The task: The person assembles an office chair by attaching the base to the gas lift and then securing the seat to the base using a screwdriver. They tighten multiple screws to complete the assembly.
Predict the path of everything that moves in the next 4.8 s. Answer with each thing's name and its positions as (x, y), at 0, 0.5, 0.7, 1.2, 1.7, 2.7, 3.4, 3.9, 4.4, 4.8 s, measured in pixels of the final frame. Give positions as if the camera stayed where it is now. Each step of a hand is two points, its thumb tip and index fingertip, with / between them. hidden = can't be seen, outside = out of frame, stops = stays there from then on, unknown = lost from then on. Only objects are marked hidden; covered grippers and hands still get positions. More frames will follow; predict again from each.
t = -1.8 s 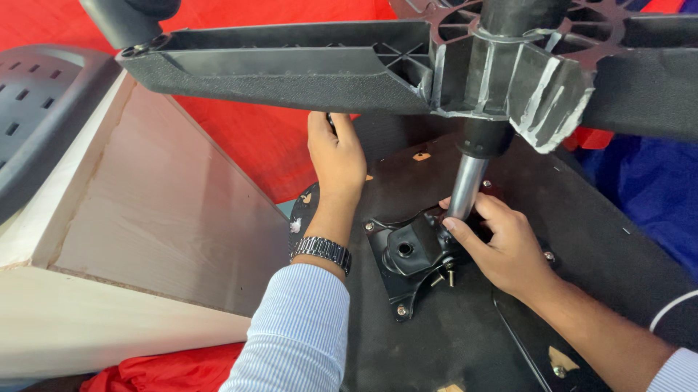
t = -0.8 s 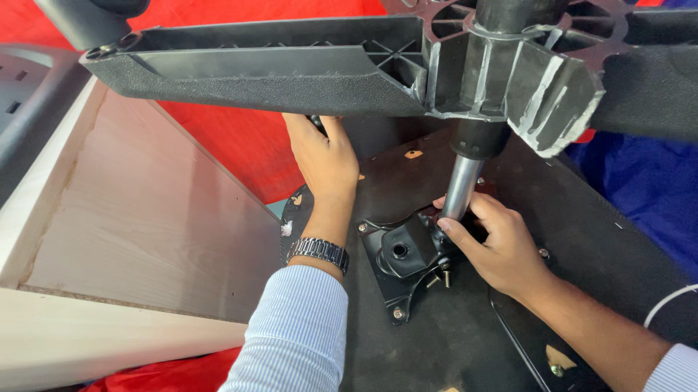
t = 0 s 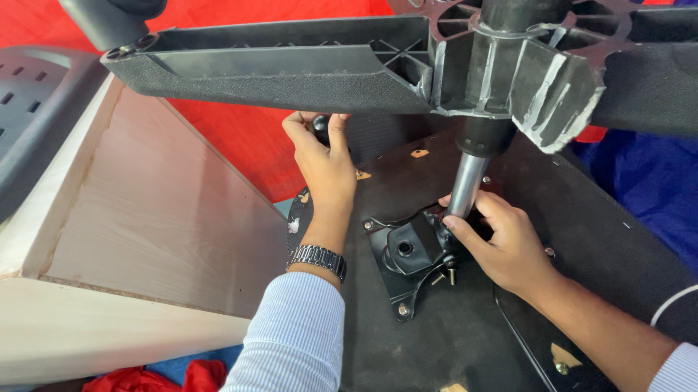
black-handled screwdriver: (322, 128) (349, 120) (344, 120) (332, 119) (355, 122) (347, 121) (327, 116) (346, 131) (360, 131) (342, 139)
left hand: (338, 111)/(320, 119) (335, 101)/(341, 99) (327, 102)/(330, 93) (341, 98)/(344, 108) (340, 93)/(359, 105) (330, 94)/(345, 107) (337, 96)/(330, 99) (334, 107)/(338, 102) (348, 109)/(364, 104) (324, 123)/(341, 119)

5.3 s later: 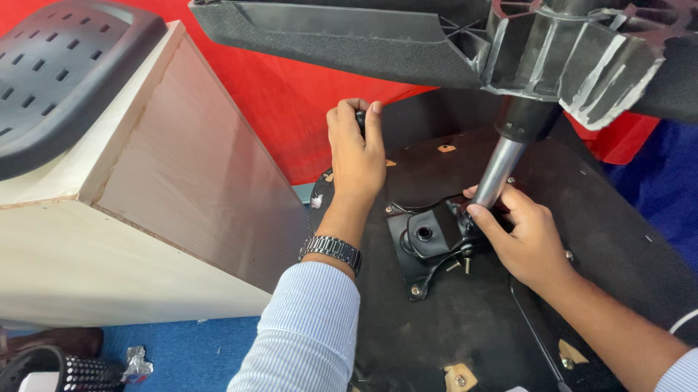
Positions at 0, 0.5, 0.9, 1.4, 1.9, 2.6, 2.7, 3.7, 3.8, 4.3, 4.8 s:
black-handled screwdriver: (361, 122) (364, 129) (363, 128) (368, 116) (369, 123) (368, 124) (367, 121) (395, 117) (395, 118) (366, 126) (344, 149)
left hand: (377, 104)/(365, 109) (368, 114)/(352, 107) (353, 109)/(356, 90) (383, 104)/(379, 107) (369, 102)/(361, 100) (378, 100)/(384, 124) (382, 94)/(383, 114) (387, 106)/(400, 107) (381, 104)/(396, 114) (375, 108)/(364, 113) (338, 133)/(303, 131)

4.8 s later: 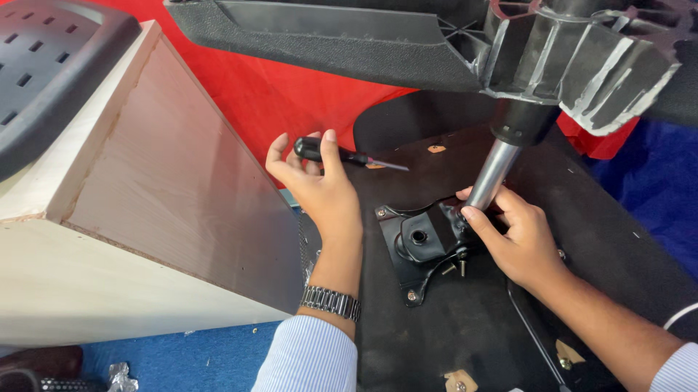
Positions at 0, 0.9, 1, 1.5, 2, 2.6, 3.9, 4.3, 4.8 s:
black-handled screwdriver: (333, 154) (437, 195) (448, 197) (520, 178) (519, 191) (510, 189) (407, 138) (399, 134) (405, 166)
small silver screw: (448, 270) (448, 270) (448, 270) hidden hidden hidden (333, 194) (322, 177) (313, 177)
left hand: (327, 137)/(290, 135) (451, 171)/(407, 162) (466, 180)/(417, 165) (484, 270)/(467, 263) (490, 280)/(472, 274) (491, 286)/(482, 280) (337, 197)/(330, 197) (323, 180)/(316, 176) (310, 179)/(308, 172)
right hand: (466, 211)/(463, 194) (515, 228)/(495, 221) (510, 243)/(488, 236) (544, 228)/(531, 230) (537, 233)/(540, 221) (535, 233)/(525, 224) (378, 176)/(376, 177) (365, 171)/(364, 172) (366, 175)/(361, 175)

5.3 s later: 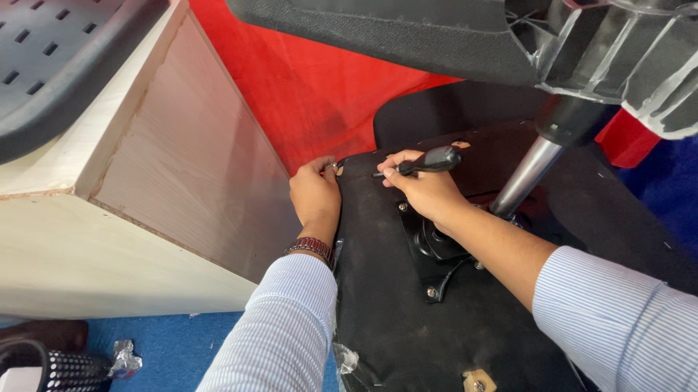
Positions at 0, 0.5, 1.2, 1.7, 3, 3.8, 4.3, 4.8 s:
black-handled screwdriver: (424, 162) (423, 164) (423, 165) (421, 166) (399, 161) (292, 131) (299, 130) (307, 128)
left hand: (330, 166)/(330, 158) (341, 167)/(331, 161) (342, 162)/(337, 158) (334, 166)/(336, 155) (418, 156)/(397, 134) (300, 123)/(258, 108) (307, 127)/(284, 109) (316, 126)/(295, 108)
right hand: (387, 170)/(381, 170) (386, 172)/(380, 172) (386, 174)/(379, 172) (383, 175)/(379, 173) (394, 163)/(386, 169) (383, 173)/(388, 153) (381, 179)/(380, 177) (381, 180)/(380, 180)

